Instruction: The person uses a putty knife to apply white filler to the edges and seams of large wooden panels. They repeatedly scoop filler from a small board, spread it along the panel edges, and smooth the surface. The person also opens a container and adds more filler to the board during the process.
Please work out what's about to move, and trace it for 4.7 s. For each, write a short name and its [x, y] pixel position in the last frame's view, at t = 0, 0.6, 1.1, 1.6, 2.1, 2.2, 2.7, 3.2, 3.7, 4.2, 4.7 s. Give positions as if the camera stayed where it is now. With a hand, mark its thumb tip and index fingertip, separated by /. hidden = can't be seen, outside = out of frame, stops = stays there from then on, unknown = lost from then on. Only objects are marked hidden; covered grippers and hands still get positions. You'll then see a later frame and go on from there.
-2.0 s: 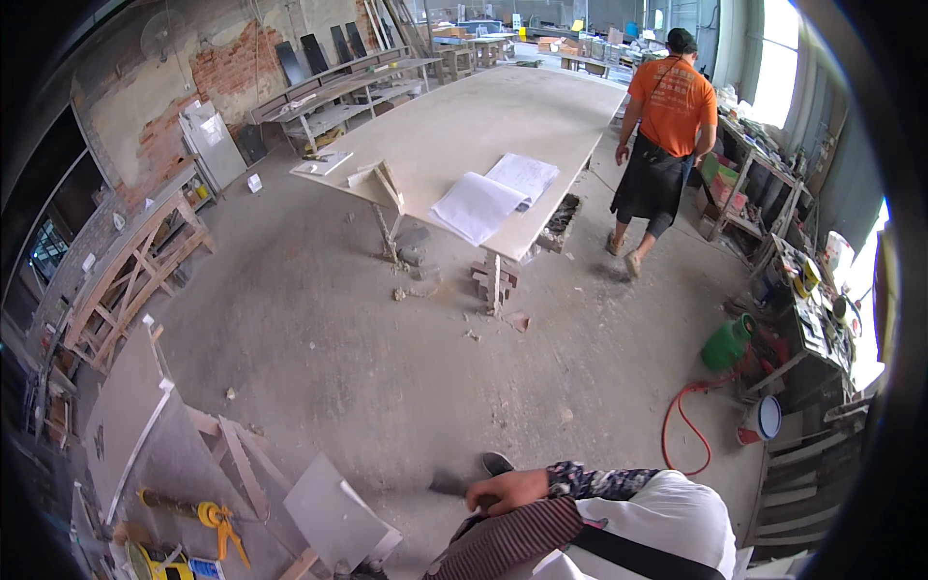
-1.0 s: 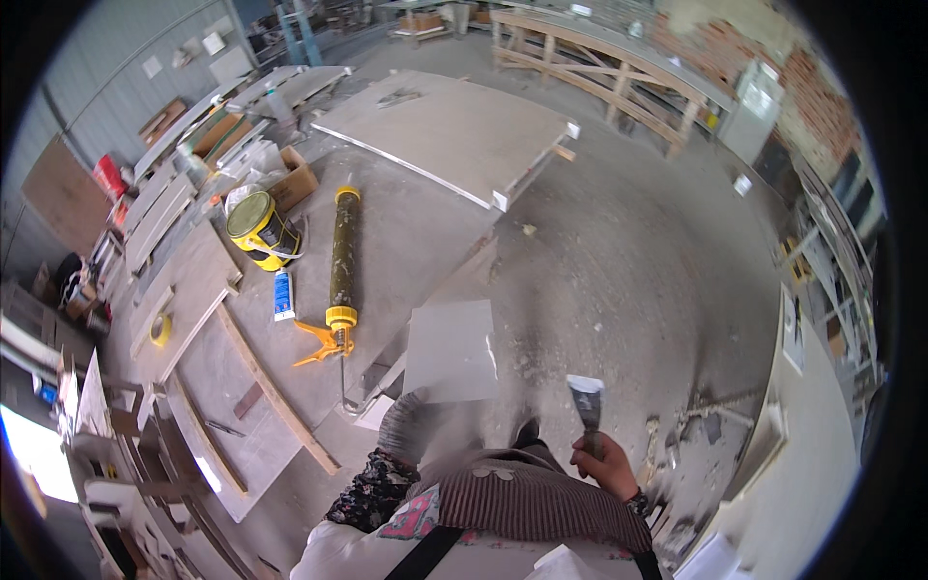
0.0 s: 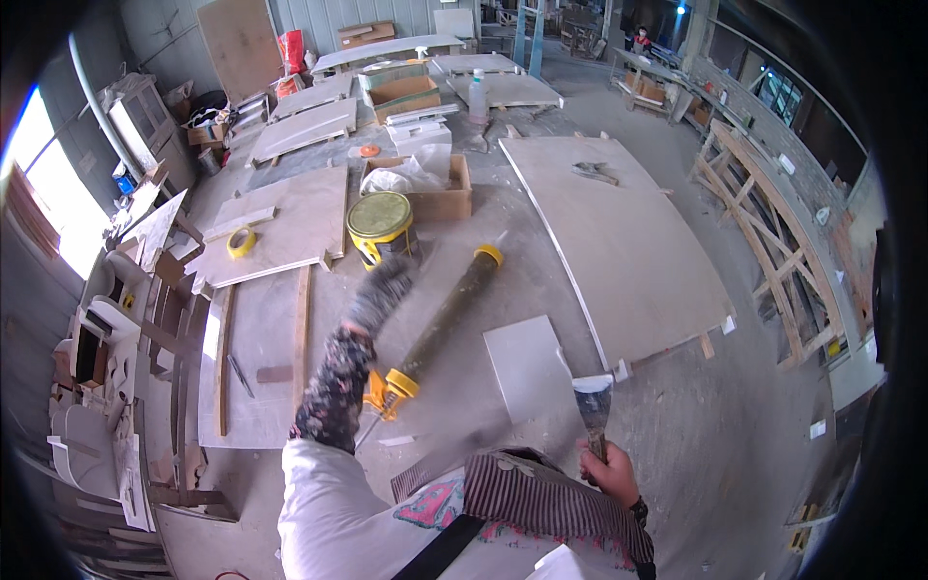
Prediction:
putty knife: [594, 413] [457, 237] [444, 232] [459, 219] [474, 264] [471, 263] [465, 251] [448, 228] [432, 257] [424, 254] [418, 247]
yellow and black filler can: [384, 235] [384, 235] [384, 235] [384, 235] [384, 235] [384, 235] [415, 247] [430, 244] stops
round metal can lid: [378, 215] [388, 217] [382, 210] [312, 203] [354, 312] [338, 294] stops
left hand: [393, 280]/[407, 265] [403, 241]/[384, 193] [408, 246]/[387, 191] [303, 211]/[306, 210] [338, 293]/[339, 294] [340, 268]/[339, 261] [390, 240]/[384, 218] [407, 220]/[412, 206] [406, 223]/[412, 211] [404, 222]/[410, 211] [398, 221]/[404, 211]
right hand: [585, 456]/[582, 451] [467, 256]/[463, 255] [454, 244]/[449, 251] [475, 239]/[467, 243] [491, 282]/[482, 281] [487, 283]/[479, 279] [494, 277]/[488, 246] [455, 242]/[447, 227] [450, 265]/[451, 265] [425, 257]/[424, 259] [424, 253]/[421, 256]

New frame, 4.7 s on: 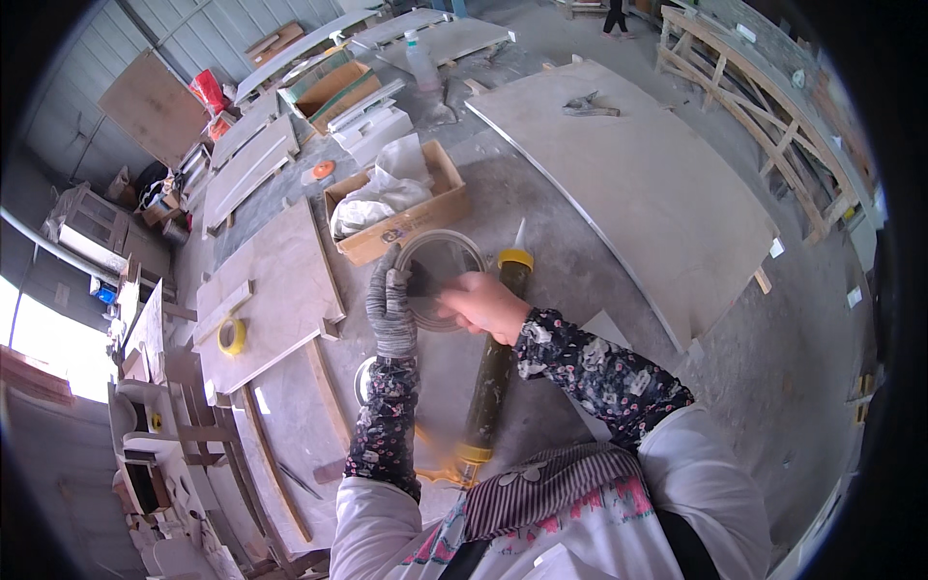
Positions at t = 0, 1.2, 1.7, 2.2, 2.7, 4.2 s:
putty knife: [429, 287] [441, 309] [487, 300] [651, 365] [627, 402] [623, 403]
yellow and black filler can: [441, 280] [445, 282] [406, 273] [398, 278] stops
left hand: [394, 270]/[395, 248] [396, 275]/[398, 256] [354, 266]/[357, 250] [347, 357]/[340, 342] [355, 400]/[335, 387] [420, 364]/[401, 344]
right hand: [440, 296]/[437, 294] [468, 315]/[458, 304] [538, 309]/[513, 304] [688, 394]/[676, 370] [649, 434]/[645, 408] [652, 426]/[653, 413]

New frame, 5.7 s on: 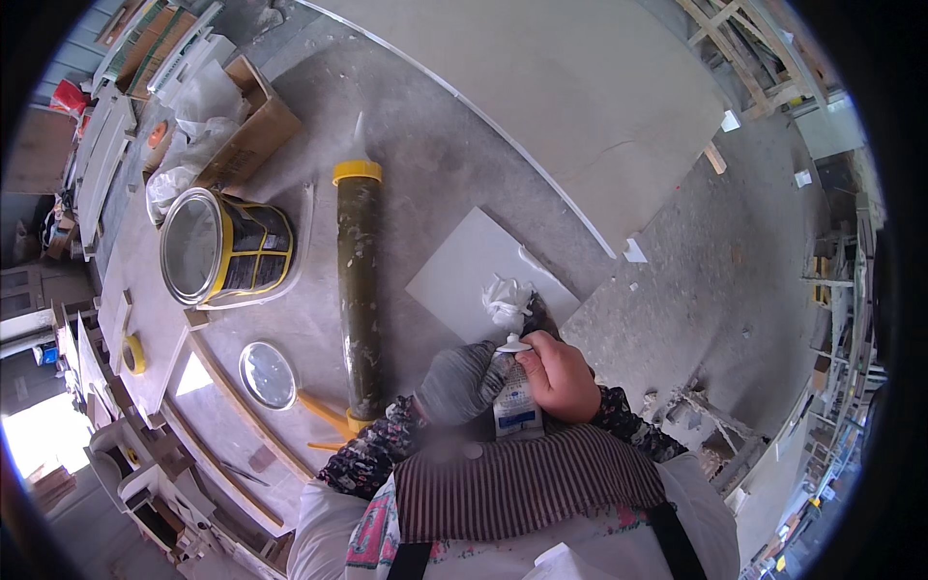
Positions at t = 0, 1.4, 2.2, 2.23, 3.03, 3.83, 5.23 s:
putty knife: [539, 319] [539, 319] [547, 328] [548, 329] [547, 278] [556, 312] [551, 278]
small gray mixing board: [486, 281] [486, 281] [486, 281] [486, 281] [486, 294] [493, 283] [504, 293]
blue and white tube: [515, 391] [497, 371] [431, 359] stops
left hand: [505, 365]/[502, 357] [485, 377]/[488, 348] [500, 394]/[509, 375] [500, 389]/[512, 371] [502, 331]/[516, 331] [520, 328]/[529, 323] [552, 326]/[556, 331]
right hand: [519, 357]/[523, 345] [561, 352]/[563, 346] [560, 330]/[551, 341] [565, 331]/[555, 344] [561, 286]/[552, 298] [583, 324]/[570, 293] [573, 276]/[557, 275]

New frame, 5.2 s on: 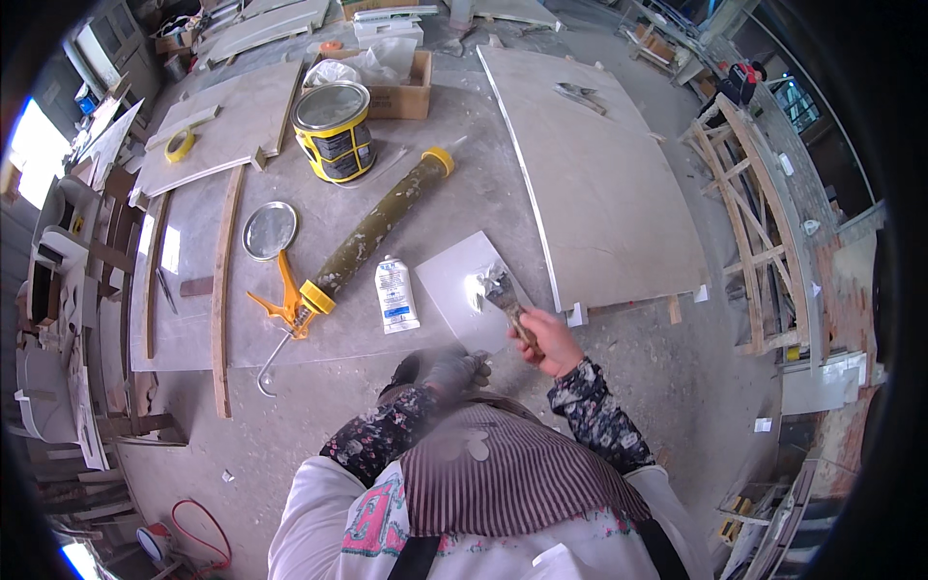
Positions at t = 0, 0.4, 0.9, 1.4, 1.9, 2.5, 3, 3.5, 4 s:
putty knife: [509, 304] [519, 313] [501, 314] [525, 349] [499, 310] [530, 325] [501, 318] [510, 329] [509, 322]
right hand: [525, 314]/[513, 312] [540, 345]/[532, 321] [516, 347]/[512, 323] [541, 360]/[533, 367] [522, 339]/[517, 311] [566, 365]/[561, 346] [517, 332]/[512, 340] [528, 363]/[521, 338] [532, 344]/[521, 324]

